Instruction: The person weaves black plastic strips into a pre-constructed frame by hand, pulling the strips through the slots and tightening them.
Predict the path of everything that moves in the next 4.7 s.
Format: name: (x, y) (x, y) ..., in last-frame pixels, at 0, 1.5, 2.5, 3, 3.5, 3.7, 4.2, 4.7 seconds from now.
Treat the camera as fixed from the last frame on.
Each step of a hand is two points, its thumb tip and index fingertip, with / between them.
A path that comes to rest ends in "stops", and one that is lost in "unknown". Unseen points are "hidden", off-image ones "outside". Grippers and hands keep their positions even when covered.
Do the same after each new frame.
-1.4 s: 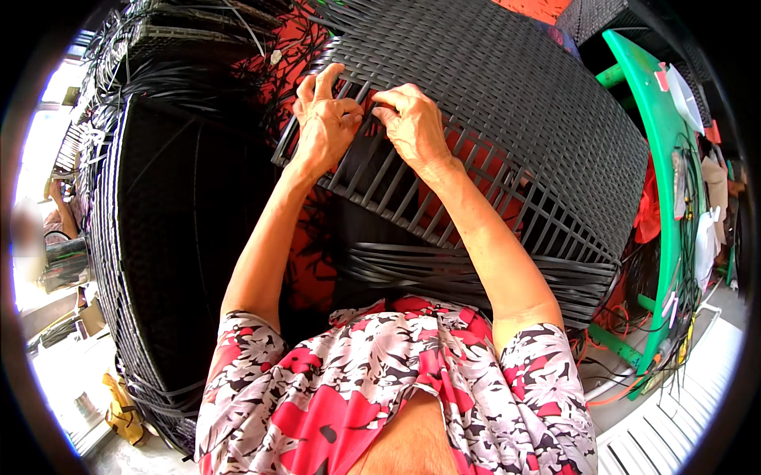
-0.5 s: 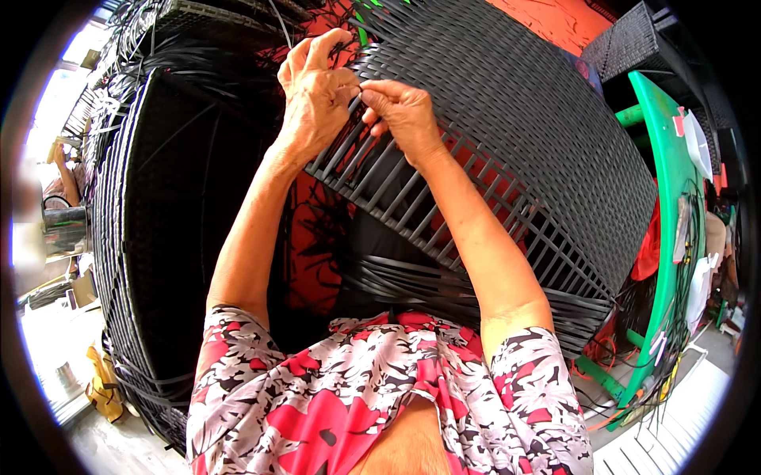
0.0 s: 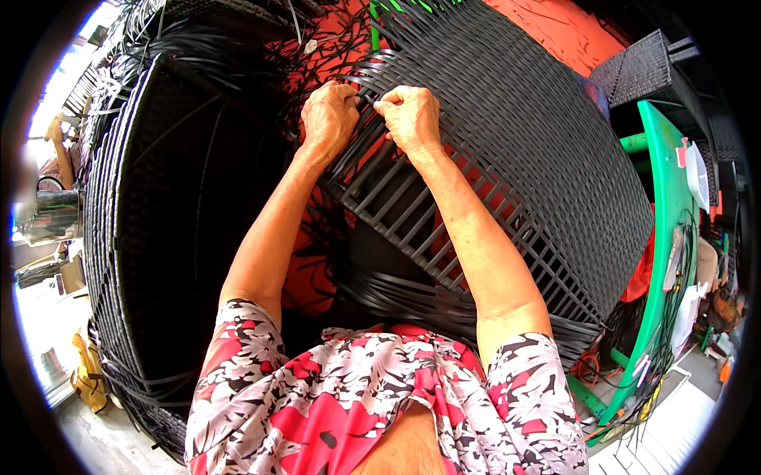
black plastic strip: (366, 102) (408, 163) (451, 188) (456, 180) (457, 181) (457, 182) (462, 190) (464, 192)
left hand: (355, 99)/(352, 92) (244, 52)/(239, 56) (300, 68)/(300, 70) (293, 69)/(295, 74) (292, 67)/(293, 71) (294, 67)/(294, 70) (278, 67)/(282, 72) (282, 65)/(284, 69)
right hand: (375, 102)/(380, 106) (482, 258)/(500, 238) (558, 288)/(560, 283) (554, 291)/(557, 294) (571, 298)/(572, 292) (571, 293)/(575, 295) (589, 315)/(592, 309) (578, 307)/(584, 311)

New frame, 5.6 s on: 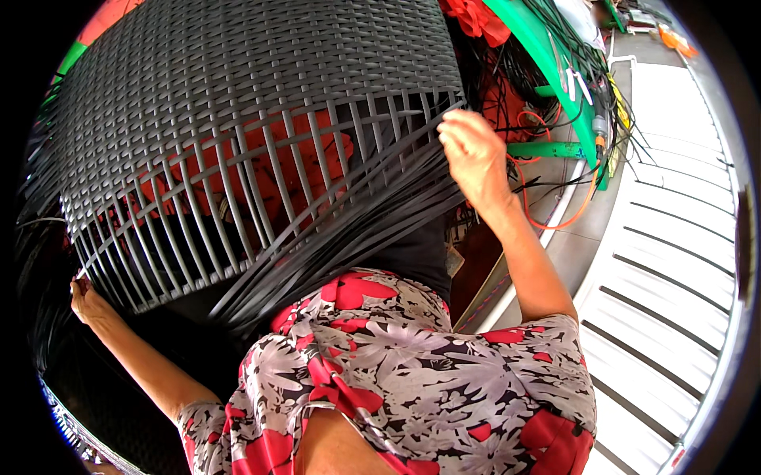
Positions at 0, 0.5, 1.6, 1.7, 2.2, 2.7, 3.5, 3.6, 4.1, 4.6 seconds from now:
black plastic strip: (224, 165) (224, 165) (211, 169) (213, 166) (180, 173) (160, 173) (130, 185) (130, 186) (119, 187) (168, 158)
left hand: (73, 281)/(77, 274) (70, 281)/(73, 275) (60, 238)/(62, 240) (65, 238)/(61, 246) (72, 231)/(63, 237) (60, 234)/(62, 235) (64, 238)/(69, 227) (69, 249)/(68, 231) (66, 246)/(66, 239) (68, 236)/(69, 234)
right hand: (445, 135)/(443, 128) (446, 101)/(448, 99) (423, 132)/(401, 117) (420, 128)/(399, 113) (296, 158)/(287, 136) (250, 158)/(240, 141) (175, 160)/(156, 136) (164, 152)/(150, 125) (128, 182)/(107, 152) (199, 135)/(206, 81)

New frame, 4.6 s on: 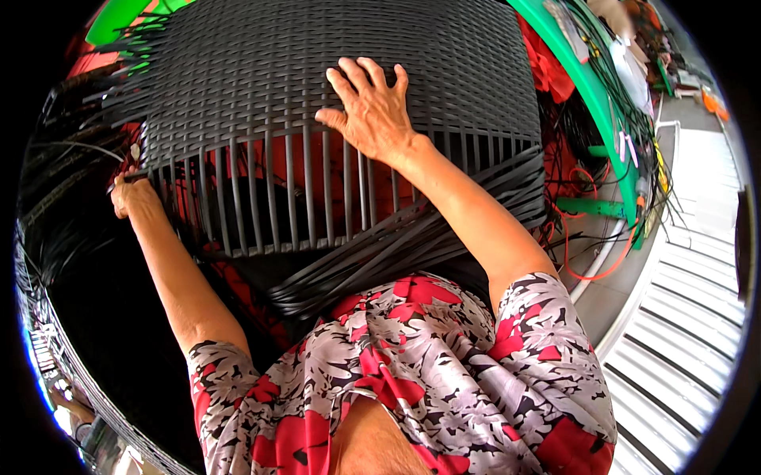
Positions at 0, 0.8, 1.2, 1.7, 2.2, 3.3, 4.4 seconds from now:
black plastic strip: hidden hidden hidden (491, 157) (497, 143) (589, 248) (514, 249)
left hand: (122, 176)/(124, 176) (106, 189)/(100, 212) (392, 112)/(399, 108) (502, 151)/(494, 153) (498, 143)/(486, 153) (463, 268)/(451, 277) (509, 250)/(507, 240)
right hand: (309, 121)/(325, 75) (446, 113)/(458, 96) (537, 176)/(521, 166) (528, 186)/(512, 169) (536, 177)/(543, 165) (635, 221)/(636, 216) (523, 259)/(525, 244)

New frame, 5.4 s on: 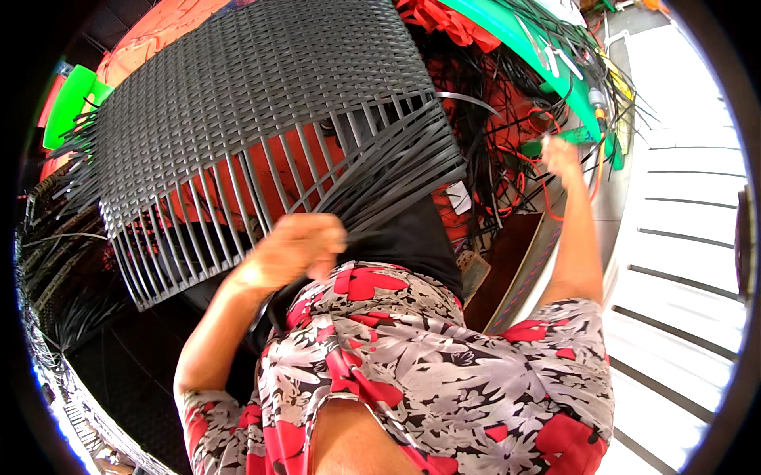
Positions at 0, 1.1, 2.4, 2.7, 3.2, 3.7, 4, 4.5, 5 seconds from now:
black plastic strip: (505, 178) (414, 197) (494, 176) (381, 228) (336, 309) (321, 332) (311, 344) (376, 299) (382, 320)
left hand: (331, 231)/(325, 252) (370, 189)/(369, 199) (426, 161)/(410, 171) (394, 128)/(393, 147) (425, 184)/(414, 186) (386, 212)/(380, 215) (367, 175)/(355, 150) (394, 156)/(398, 166) (471, 201)/(463, 208)
right hand: (543, 139)/(543, 140) (441, 211)/(439, 192) (611, 208)/(580, 210) (455, 274)/(449, 284) (470, 172)/(452, 146) (432, 210)/(424, 194) (443, 187)/(445, 186) (556, 117)/(551, 115) (428, 89)/(435, 95)

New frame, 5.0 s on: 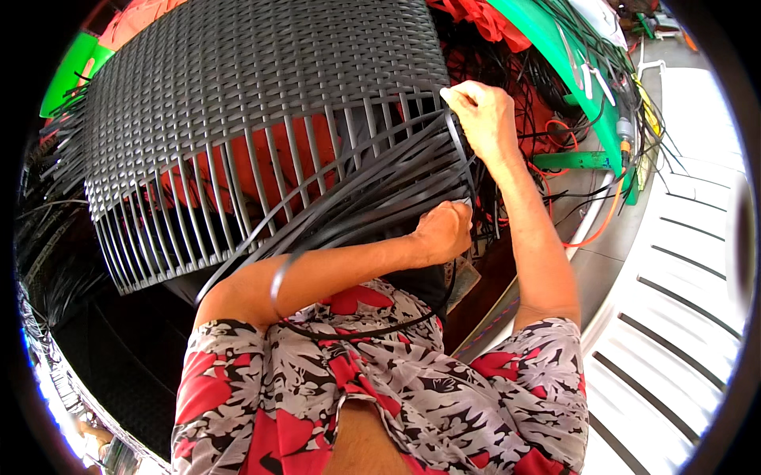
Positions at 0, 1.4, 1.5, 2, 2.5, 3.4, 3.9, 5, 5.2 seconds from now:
black plastic strip: (357, 336) (343, 307) (342, 307) (274, 300) (275, 307) (267, 310) (232, 295) (200, 249) (203, 222)
left hand: (471, 221)/(461, 227) (406, 125)/(404, 115) (404, 124)/(401, 116) (401, 105)/(402, 97) (372, 130)/(376, 117) (380, 136)/(383, 118) (356, 145)/(357, 140) (312, 156)/(319, 149) (304, 155)/(309, 142)
right hand: (444, 91)/(452, 99) (455, 103)/(470, 107) (450, 106)/(461, 110) (417, 95)/(408, 84) (410, 117)/(407, 116) (406, 119)/(400, 119) (400, 128)/(390, 115) (347, 150)/(343, 141) (341, 142)/(340, 138)

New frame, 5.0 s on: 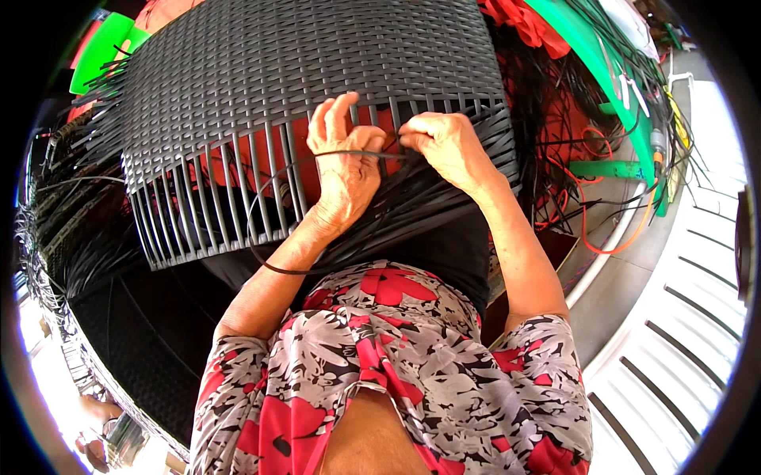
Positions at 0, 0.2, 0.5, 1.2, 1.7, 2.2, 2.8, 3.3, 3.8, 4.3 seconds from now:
black plastic strip: (250, 226) (254, 200) (247, 206) (256, 184) (276, 176) (267, 158) (269, 147) (254, 148) (211, 204) (270, 150)
left hand: (374, 143)/(381, 136) (362, 142)/(368, 130) (366, 147)/(370, 139) (333, 149)/(337, 141) (299, 164)/(297, 160) (305, 160)/(282, 130) (297, 156)/(289, 135) (223, 162)/(222, 152) (198, 210)/(192, 207) (252, 163)/(259, 148)
right hand: (408, 140)/(405, 131) (402, 132)/(400, 128) (396, 129)/(391, 121) (363, 131)/(359, 130) (318, 144)/(319, 147) (317, 136)/(318, 136) (312, 140)/(307, 139) (396, 213)/(370, 193) (222, 196)/(215, 182) (280, 143)/(294, 142)

